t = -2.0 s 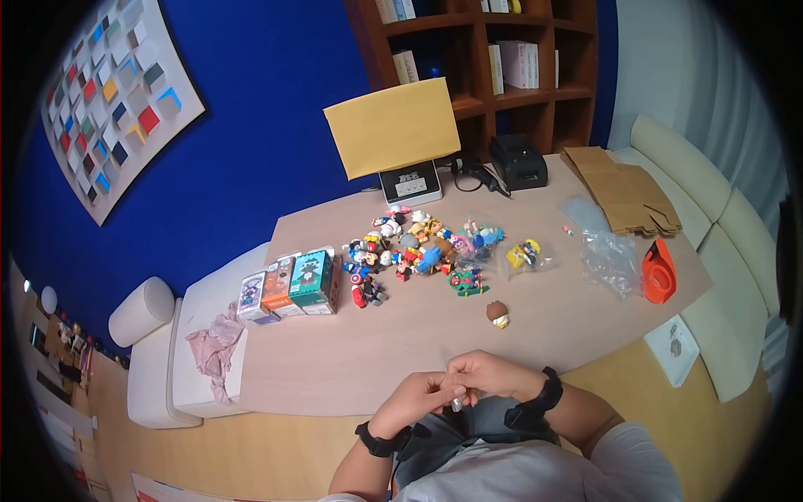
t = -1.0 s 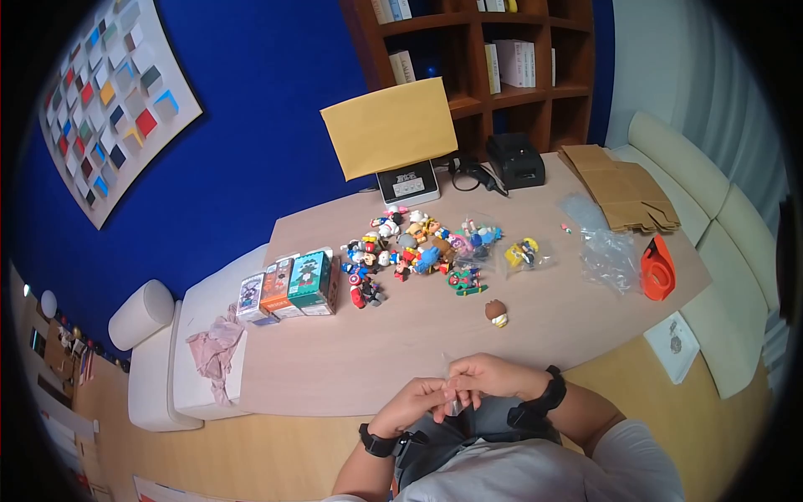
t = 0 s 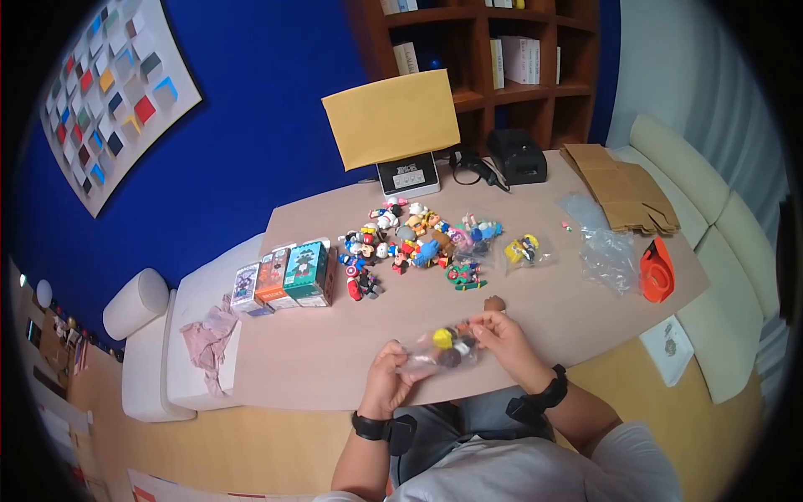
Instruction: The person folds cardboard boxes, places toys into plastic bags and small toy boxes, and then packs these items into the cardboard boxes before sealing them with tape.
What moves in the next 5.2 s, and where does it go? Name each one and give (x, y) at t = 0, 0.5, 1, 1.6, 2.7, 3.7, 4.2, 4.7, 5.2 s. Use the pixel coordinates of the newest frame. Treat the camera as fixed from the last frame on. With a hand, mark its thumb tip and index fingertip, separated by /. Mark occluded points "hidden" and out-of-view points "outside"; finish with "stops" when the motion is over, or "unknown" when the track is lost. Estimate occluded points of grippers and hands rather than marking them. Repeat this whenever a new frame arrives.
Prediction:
clear plastic zip bag: (437, 351) (391, 277) (369, 206) (609, 254) (619, 247) hidden hidden hidden hidden
clear plastic zip bag: (472, 235) (472, 235) (472, 235) (472, 235) (477, 233) (443, 350) (438, 381) (437, 380) (418, 356)
black, white and yellow figurines: (452, 345) (398, 264) hidden hidden hidden hidden hidden hidden hidden
left hand: (404, 356)/(406, 353) (366, 285)/(377, 276) (377, 282)/(380, 276) (380, 281)/(382, 276) (465, 251)/(464, 240) (408, 350)/(405, 343) (439, 378)/(441, 386) (439, 375)/(442, 391) (392, 365)/(394, 381)
right hand: (477, 327)/(469, 327) (412, 251)/(416, 259) (379, 188)/(384, 188) (616, 278)/(615, 276) (617, 283)/(622, 256) (440, 344)/(442, 344) (424, 366)/(433, 377) (425, 370)/(433, 383) (453, 341)/(448, 353)

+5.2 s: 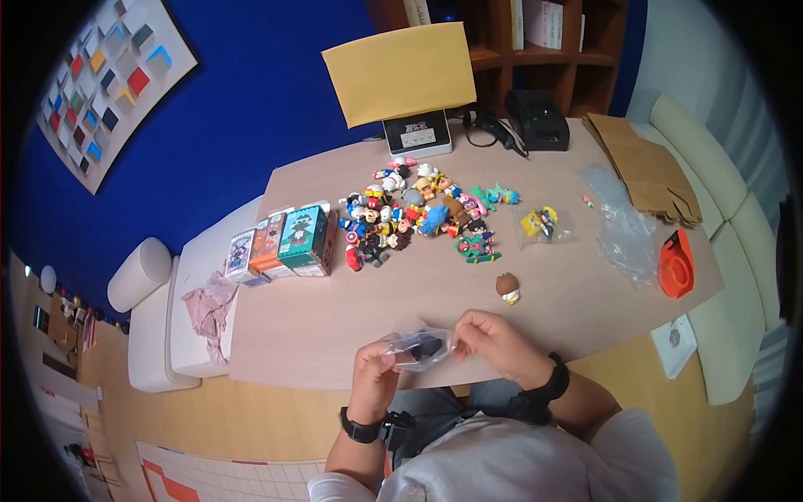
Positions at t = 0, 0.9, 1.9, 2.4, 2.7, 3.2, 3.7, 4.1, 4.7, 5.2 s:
clear plastic zip bag: (420, 349) (400, 197) (411, 156) (416, 147) (582, 149) (641, 230) (634, 225) stops
clear plastic zip bag: (545, 226) (545, 226) (545, 226) (545, 226) (545, 226) (545, 226) (548, 222) (525, 225) (433, 339) (446, 350)
grey and blue figurine: (424, 348) (341, 203) (336, 196) (336, 196) hidden hidden hidden hidden hidden hidden
yellow SpongeBob figurine: (533, 225) (533, 225) (533, 225) (533, 225) (533, 225) (533, 225) (527, 227) (521, 230) (434, 358) (428, 332)
left hand: (391, 355)/(393, 371) (403, 244)/(404, 241) (407, 244)/(408, 241) (407, 245)/(408, 242) (406, 245)/(407, 242) (404, 249)/(405, 245) (405, 253)/(405, 249) (419, 256)/(419, 243) (405, 318)/(405, 312) (447, 364)/(453, 371)
right hand: (460, 328)/(454, 341) (397, 161)/(403, 161) (409, 131)/(415, 129) (422, 113)/(430, 111) (620, 160)/(614, 170) (667, 262)/(668, 269) (527, 240)/(521, 228) (536, 195)/(531, 198) (428, 328)/(430, 333) (432, 349)/(437, 359)

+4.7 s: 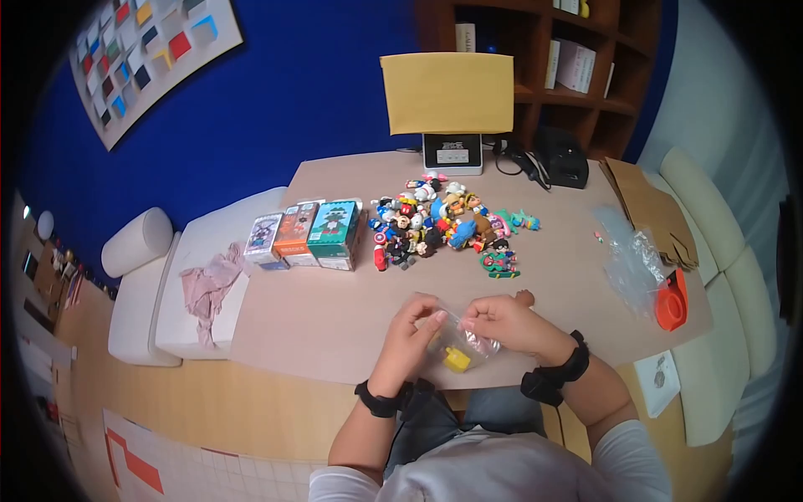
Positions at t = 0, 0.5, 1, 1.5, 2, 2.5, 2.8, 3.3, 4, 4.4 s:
clear plastic zip bag: (457, 341) (468, 353) (462, 346) (452, 312) (439, 178) (450, 329) (412, 348) (410, 347) (435, 365) (433, 368)
yellow SpongeBob figurine: (457, 359) (454, 333) (448, 359) (475, 316) (446, 265) stops
green and pink figurine: (496, 262) (496, 262) (496, 262) (496, 262) (496, 262) (496, 262) (496, 262) (496, 262) (489, 262) (481, 284)
left hand: (443, 313)/(441, 309) (481, 358)/(482, 368) (437, 344)/(436, 362) (416, 317)/(425, 324) (423, 326)/(426, 332) (445, 350)/(412, 305) (405, 362)/(390, 306) (365, 343)/(386, 312) (408, 353)/(436, 320) (406, 358)/(439, 322)
right hand: (463, 325)/(462, 331) (465, 345)/(468, 356) (498, 321)/(488, 327) (491, 285)/(477, 285) (457, 147)/(464, 146) (491, 315)/(487, 319) (462, 360)/(460, 369) (467, 367)/(464, 372) (492, 253)/(490, 248) (488, 259)/(482, 253)

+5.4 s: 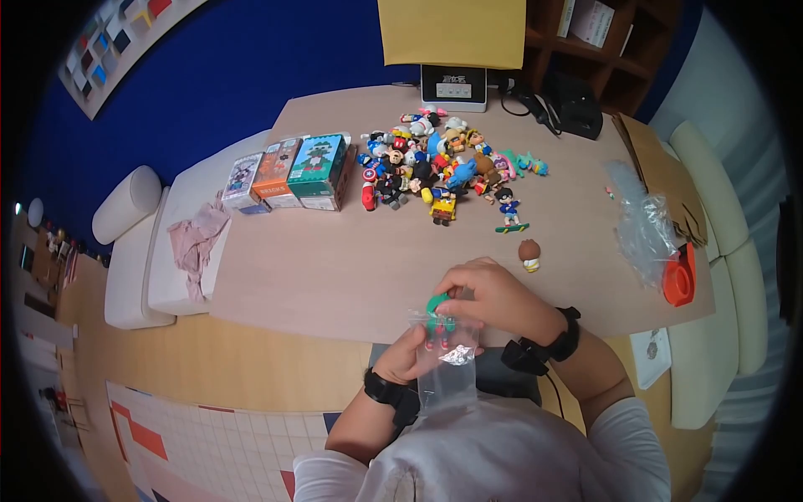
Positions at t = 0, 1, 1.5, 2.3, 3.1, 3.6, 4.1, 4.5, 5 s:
clear plastic zip bag: (445, 361) (390, 336) (357, 338) (432, 373) (418, 343) (446, 317) (479, 331) (472, 329) (464, 327)
green and pink figurine: (439, 319) (405, 336) (384, 343) (439, 373) (431, 343) (455, 314) (473, 328) stops
red and white figurine: (369, 197) (369, 197) (365, 197) (428, 336) (405, 341) (429, 327) (437, 329) (444, 331) (453, 333)
left hand: (417, 324)/(466, 304) (380, 361)/(408, 310) (360, 351)/(378, 308) (416, 379)/(450, 337) (417, 361)/(428, 312) (418, 310)/(425, 313) (458, 321)/(470, 314) (460, 324)/(467, 327) (409, 323)/(406, 334)
right hand: (446, 312)/(446, 300) (391, 225)/(397, 220) (364, 205)/(375, 196) (455, 321)/(434, 321) (457, 317)/(452, 303) (483, 297)/(484, 292) (482, 317)/(486, 313) (485, 320)/(490, 315) (500, 313)/(504, 311)

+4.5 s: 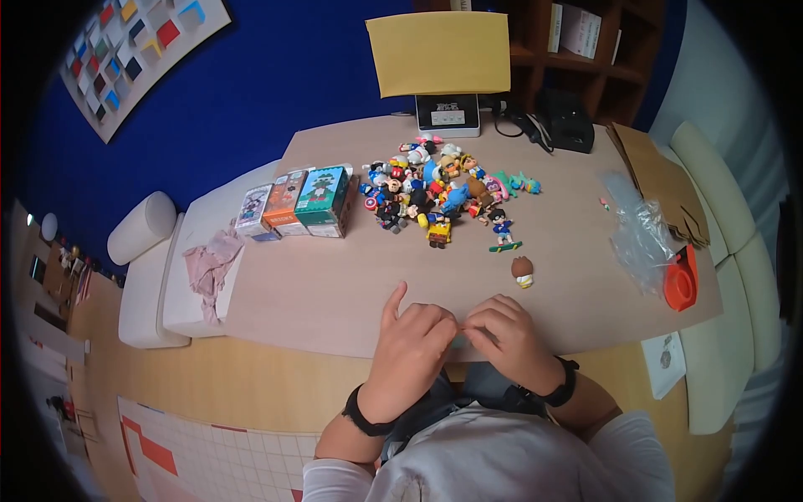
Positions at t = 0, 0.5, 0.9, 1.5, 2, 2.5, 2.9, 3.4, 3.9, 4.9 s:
clear plastic zip bag: (645, 231) (645, 231) (645, 231) (645, 231) (645, 231) (642, 240) (436, 333) (414, 346) stops
clear plastic zip bag: (451, 338) (444, 337) (479, 340) (262, 263) (252, 263) stops
green and pink figurine: (457, 338) (459, 337) (482, 352) (268, 275) (257, 272) stops
red and white figurine: (428, 341) (433, 343) hidden hidden hidden (243, 276) stops
left hand: (446, 336)/(451, 338) (401, 336)/(397, 345) (465, 372)/(432, 310) (272, 289)/(250, 272) (257, 283)/(234, 269) (352, 346)/(336, 315) (441, 371)/(407, 296) (383, 355)/(388, 300) (383, 333)/(402, 300) (389, 343)/(407, 301)
right hand: (470, 332)/(473, 327) (484, 325)/(488, 323) (477, 318)/(477, 317) (564, 284)/(554, 283) (652, 284)/(655, 281) (656, 246)/(663, 243) (491, 329)/(483, 328) (461, 350)/(454, 352) (542, 182)/(552, 182) (508, 184)/(505, 177)

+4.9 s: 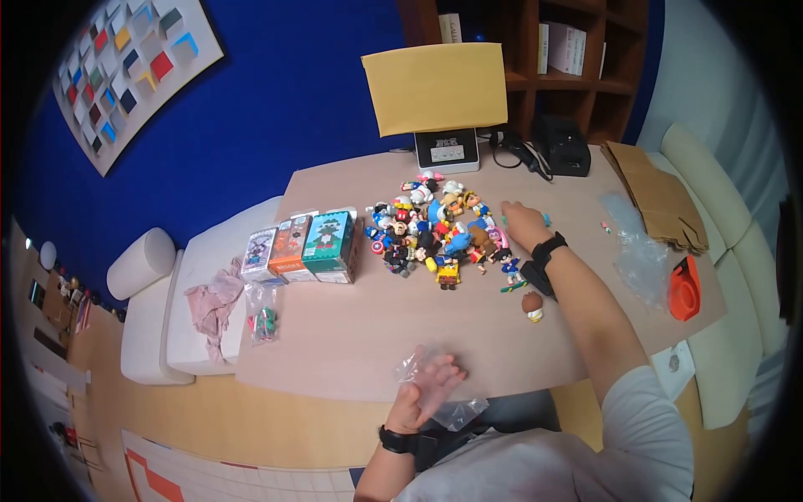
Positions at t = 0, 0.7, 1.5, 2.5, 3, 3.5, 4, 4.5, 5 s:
clear plastic zip bag: (437, 387) (462, 417) (467, 407) (457, 400) (465, 417) (458, 417) (461, 364) (472, 367) (469, 385)
green frog-costume figurine: hidden (455, 372) (465, 397) (468, 414) (475, 428) (468, 427) (462, 379) (473, 376) (468, 390)
brown rabbit-eared figurine: (479, 237) (479, 237) (479, 237) (463, 322) (468, 401) (455, 409) (464, 364) (470, 366) hidden
left hand: (410, 389)/(424, 347) (435, 411)/(481, 371) (454, 407)/(463, 358) (430, 389)/(463, 358) (445, 395)/(480, 373) (442, 405)/(453, 358) (455, 368)/(454, 353) (441, 367)/(442, 371) (462, 380)/(467, 371)
right hand: (511, 219)/(508, 211) (464, 374)/(447, 354) (483, 295)/(480, 302) (468, 321)/(454, 295) (464, 389)/(459, 388) (482, 414)/(478, 400) (479, 378)/(479, 361) (497, 352)/(500, 345) (481, 370)/(482, 365)

